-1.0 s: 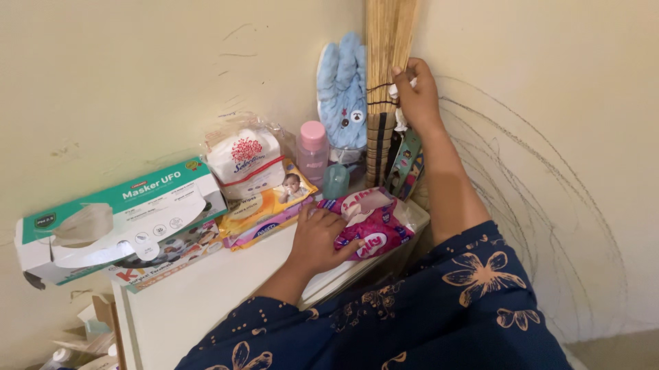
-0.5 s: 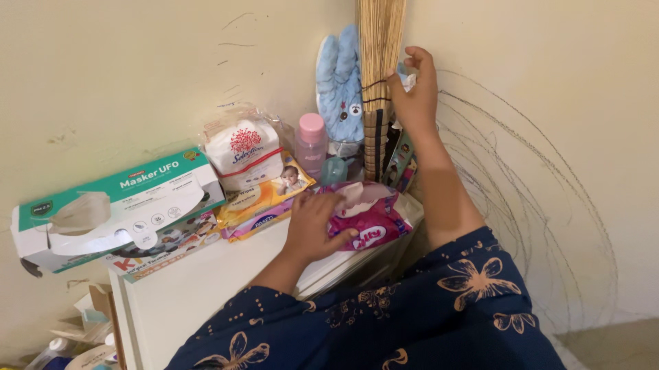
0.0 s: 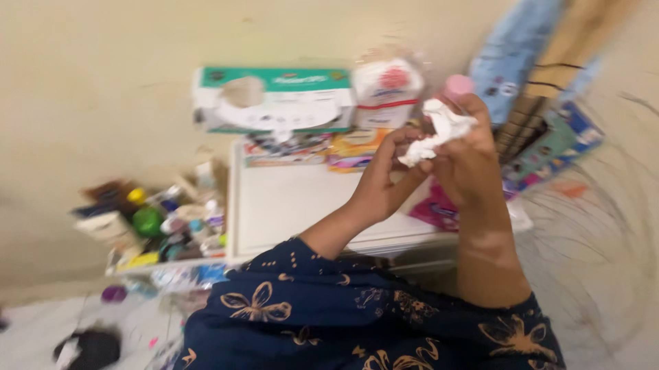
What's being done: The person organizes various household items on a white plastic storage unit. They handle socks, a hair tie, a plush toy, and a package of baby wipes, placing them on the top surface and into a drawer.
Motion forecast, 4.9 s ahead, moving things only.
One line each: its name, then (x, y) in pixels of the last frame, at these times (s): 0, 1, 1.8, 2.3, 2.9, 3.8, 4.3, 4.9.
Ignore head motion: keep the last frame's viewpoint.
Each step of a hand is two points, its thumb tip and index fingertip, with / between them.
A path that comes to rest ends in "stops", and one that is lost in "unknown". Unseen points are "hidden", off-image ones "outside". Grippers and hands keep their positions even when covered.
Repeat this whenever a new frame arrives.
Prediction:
crumpled white tissue: (438, 131) (277, 319) (146, 334) (87, 361) (73, 349) (102, 328) (210, 331) outside
left hand: (425, 171)/(419, 140) (261, 333)/(262, 314) (142, 350)/(135, 346) outside (82, 362)/(75, 358) (102, 344)/(95, 339) (210, 346)/(205, 324) outside
right hand: (434, 146)/(453, 100) (322, 314)/(313, 295) (536, 334)/(573, 324) (391, 341)/(412, 315) (378, 341)/(397, 313) (350, 344)/(362, 311) outside/(353, 340) outside

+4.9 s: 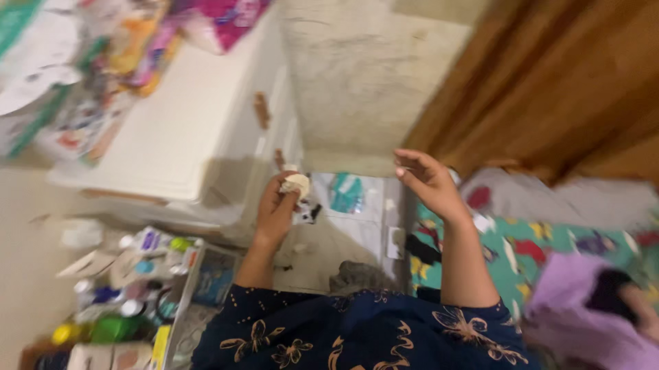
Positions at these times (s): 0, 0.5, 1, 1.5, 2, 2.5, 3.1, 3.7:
crumpled white tissue: (295, 185) (356, 184) (371, 178) (343, 185) (330, 192) (335, 192) (302, 224) (224, 300)
white phone box: (395, 243) (395, 243) (395, 243) (395, 243) (413, 232) (372, 168) (336, 219) (248, 189)
left hand: (296, 191)/(295, 174) (361, 187)/(357, 175) (375, 180)/(371, 172) (345, 188)/(342, 182) (331, 195)/(329, 190) (338, 195)/(333, 189) (347, 238)/(332, 222) (205, 314)/(212, 278)
right hand: (399, 173)/(398, 153) (459, 194)/(458, 179) (428, 190)/(427, 180) (406, 219)/(411, 218) (403, 235)/(417, 238) (369, 177)/(372, 169) (342, 210)/(337, 189) (251, 152)/(248, 120)

